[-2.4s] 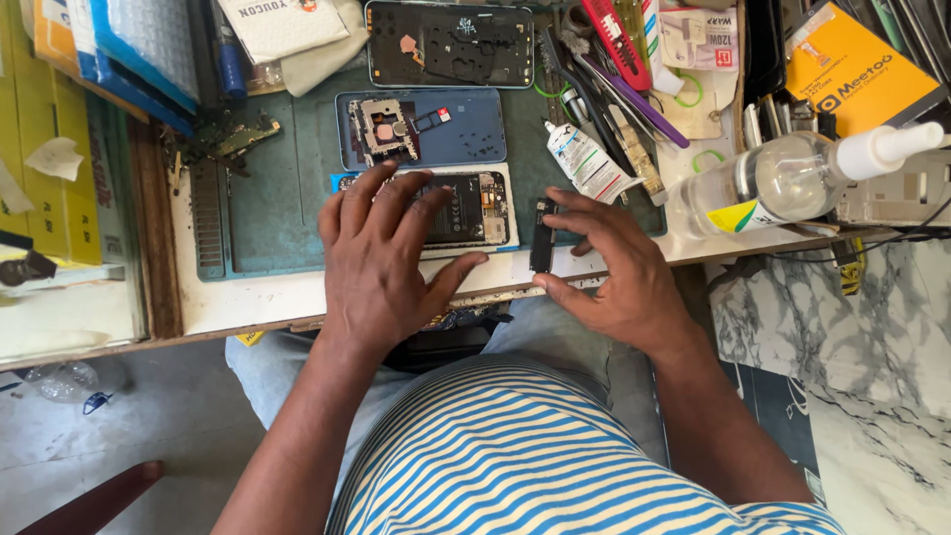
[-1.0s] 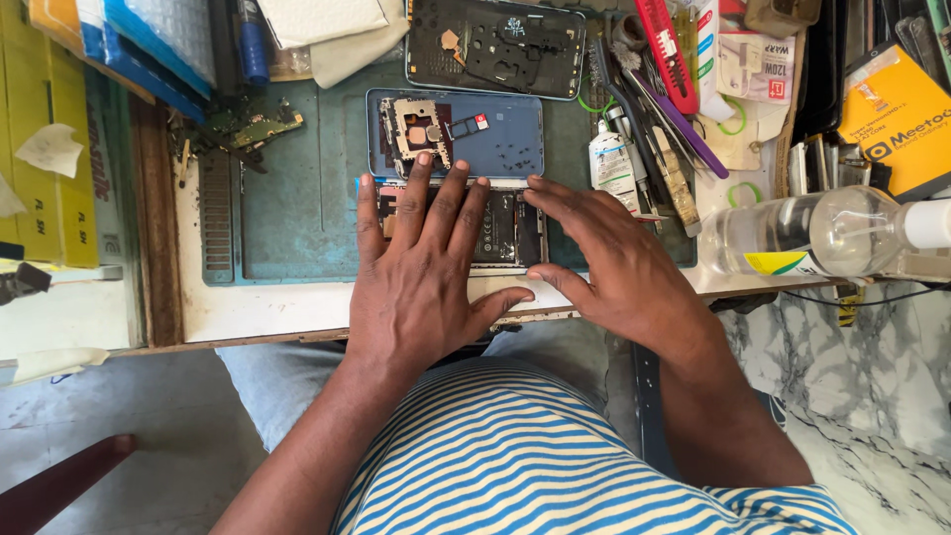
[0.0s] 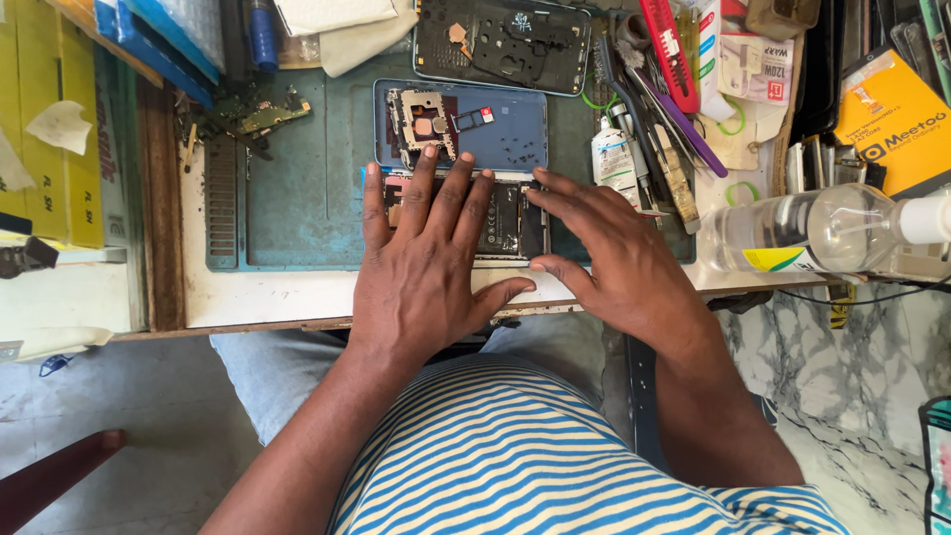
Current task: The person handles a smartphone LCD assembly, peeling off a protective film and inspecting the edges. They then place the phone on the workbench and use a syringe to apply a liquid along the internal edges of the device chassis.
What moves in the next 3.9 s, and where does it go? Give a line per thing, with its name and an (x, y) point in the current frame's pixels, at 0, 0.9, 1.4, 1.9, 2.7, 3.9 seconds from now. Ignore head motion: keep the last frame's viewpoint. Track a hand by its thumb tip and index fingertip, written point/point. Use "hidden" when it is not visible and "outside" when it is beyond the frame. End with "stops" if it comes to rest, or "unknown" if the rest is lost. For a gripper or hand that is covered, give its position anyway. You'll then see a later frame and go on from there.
left hand: (530, 281)/(478, 169) (523, 278)/(479, 170) (528, 303)/(523, 224) (534, 319)/(526, 226) stops
right hand: (534, 267)/(533, 190) (537, 270)/(531, 204) (539, 264)/(536, 203) (542, 256)/(538, 202) (545, 254)/(540, 198) (557, 229)/(548, 201)

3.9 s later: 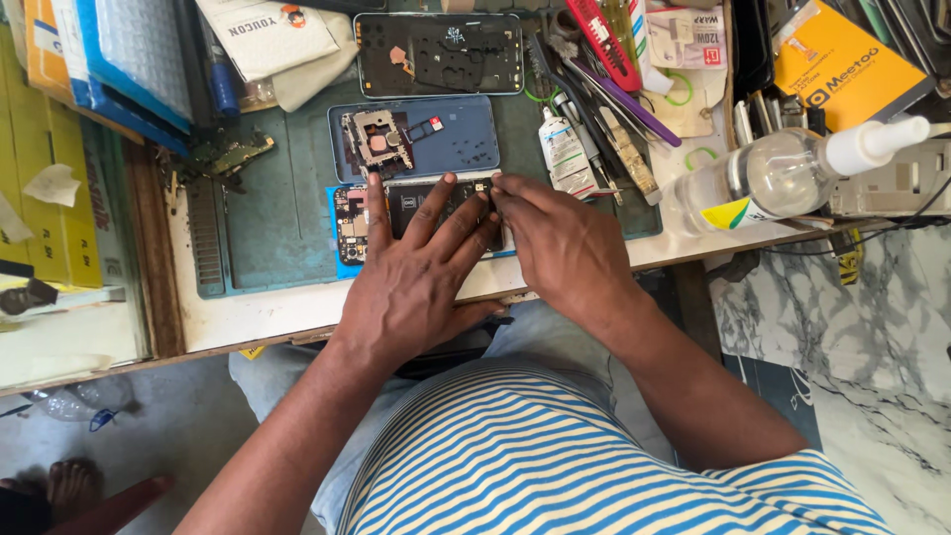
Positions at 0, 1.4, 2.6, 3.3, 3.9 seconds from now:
white glue tube: (566, 156) (566, 156) (445, 321) (453, 322) (458, 320)
grey precision screwdriver: (582, 134) (582, 134) (560, 146) (517, 146) (520, 192)
green rubber band: hidden hidden (558, 104) (563, 120) (549, 186)
left hand: (499, 310)/(489, 221) (508, 311)/(495, 211) (455, 332)/(459, 311) (461, 334)/(465, 311) (469, 328)/(468, 305)
right hand: (509, 218)/(499, 195) (584, 206)/(593, 161) (571, 131)/(581, 128) (568, 115)/(574, 106) (590, 158)/(612, 124)

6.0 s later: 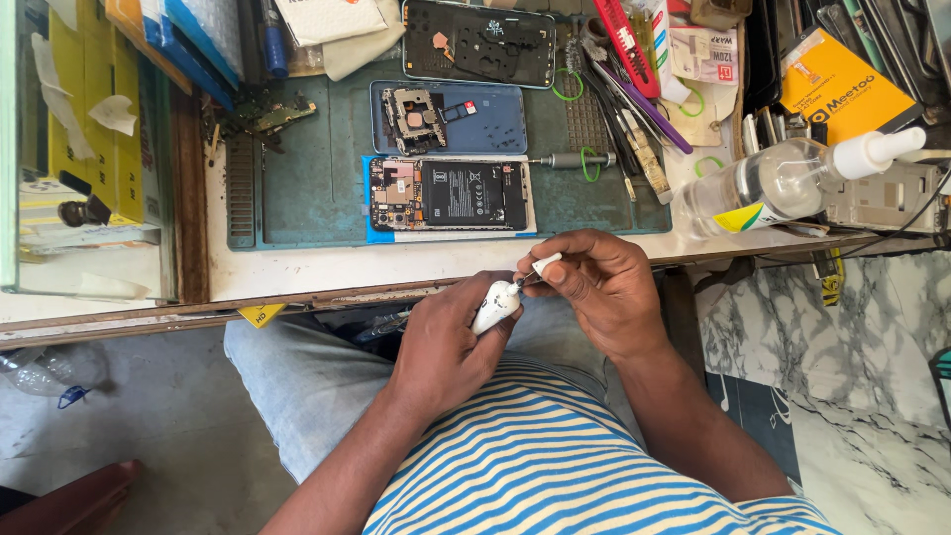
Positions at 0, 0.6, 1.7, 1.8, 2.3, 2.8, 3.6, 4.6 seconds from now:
white glue tube: (495, 308) (496, 309) (501, 316) (504, 320) (504, 317) (601, 56) (659, 13) (659, 13)
small white glue cap: (547, 263) (547, 262) (530, 289) (530, 290) (533, 297) (665, 90) (660, 101) (660, 101)
grey precision screwdriver: (572, 160) (572, 160) (572, 160) (572, 160) (572, 160) (572, 160) (585, 147) (660, 39)
left hand: (513, 316)/(510, 297) (513, 317)/(512, 296) (519, 328)/(512, 316) (521, 333)/(513, 314) (515, 335)/(512, 316) (452, 266)/(396, 186) (398, 235)/(378, 200) (400, 204)/(388, 178)
right hand: (556, 270)/(539, 250) (550, 275)/(535, 251) (510, 299)/(525, 291) (509, 297)/(536, 295) (525, 307)/(548, 299) (668, 91)/(652, 107) (576, 167)/(576, 142) (669, 56)/(668, 23)

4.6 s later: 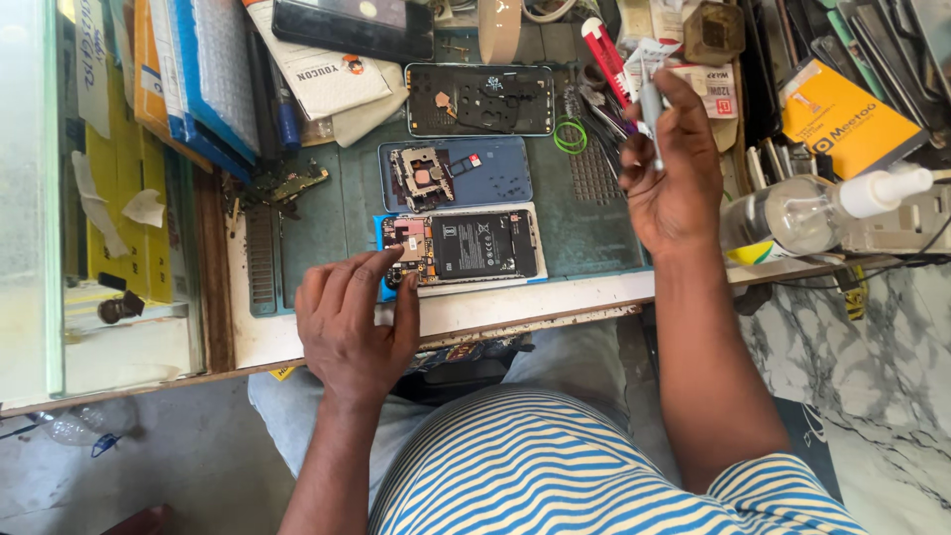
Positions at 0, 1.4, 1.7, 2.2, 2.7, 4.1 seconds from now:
grey precision screwdriver: (651, 113) (599, 146) (589, 199) (584, 205) (588, 229) (574, 248)
left hand: (407, 273)/(394, 251) (411, 272)/(398, 255) (445, 294)/(415, 258) (441, 291)/(412, 258) (445, 296)/(415, 256) (442, 292)/(416, 265)
right hand: (663, 116)/(661, 82) (578, 157)/(615, 114) (568, 212)/(624, 144) (562, 222)/(609, 157) (568, 243)/(613, 177) (549, 268)/(566, 215)

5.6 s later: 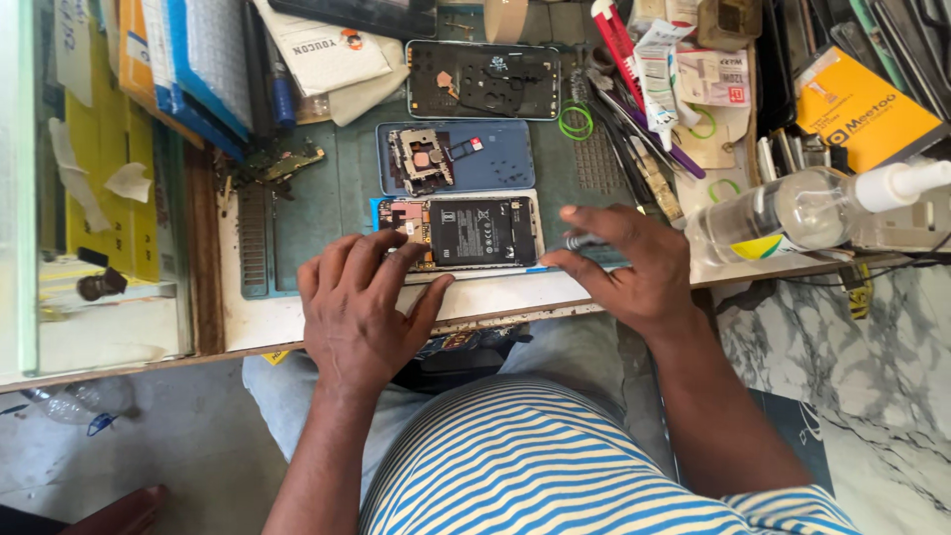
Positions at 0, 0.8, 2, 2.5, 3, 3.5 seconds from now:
grey precision screwdriver: (581, 239) (578, 237) (635, 164) (632, 90) (589, 86) (548, 114)
left hand: (444, 277)/(418, 249) (443, 278)/(419, 247) (440, 278)/(416, 247) (429, 268)/(387, 224) stops
right hand: (554, 264)/(571, 209) (552, 266)/(566, 202) (626, 168)/(679, 105) (616, 95)/(689, 25) (570, 91)/(614, 27) (525, 128)/(547, 58)

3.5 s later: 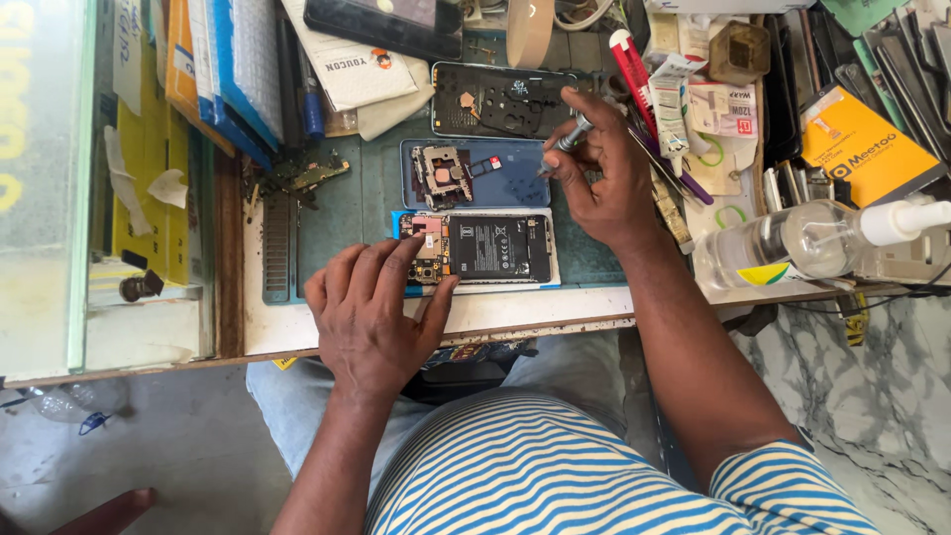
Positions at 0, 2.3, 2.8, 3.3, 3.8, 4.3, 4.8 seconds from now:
grey precision screwdriver: (569, 141) (509, 164) (536, 164) (580, 178) (568, 173) (581, 175) (576, 168)
left hand: (449, 281)/(413, 234) (445, 252)/(429, 227) (430, 295)/(375, 239) (462, 275)/(404, 206) stops
right hand: (547, 153)/(571, 90) (530, 163)/(519, 142) (519, 178)/(552, 122) (563, 190)/(601, 139) (559, 192)/(581, 132) (550, 189)/(577, 125) (549, 190)/(571, 125)

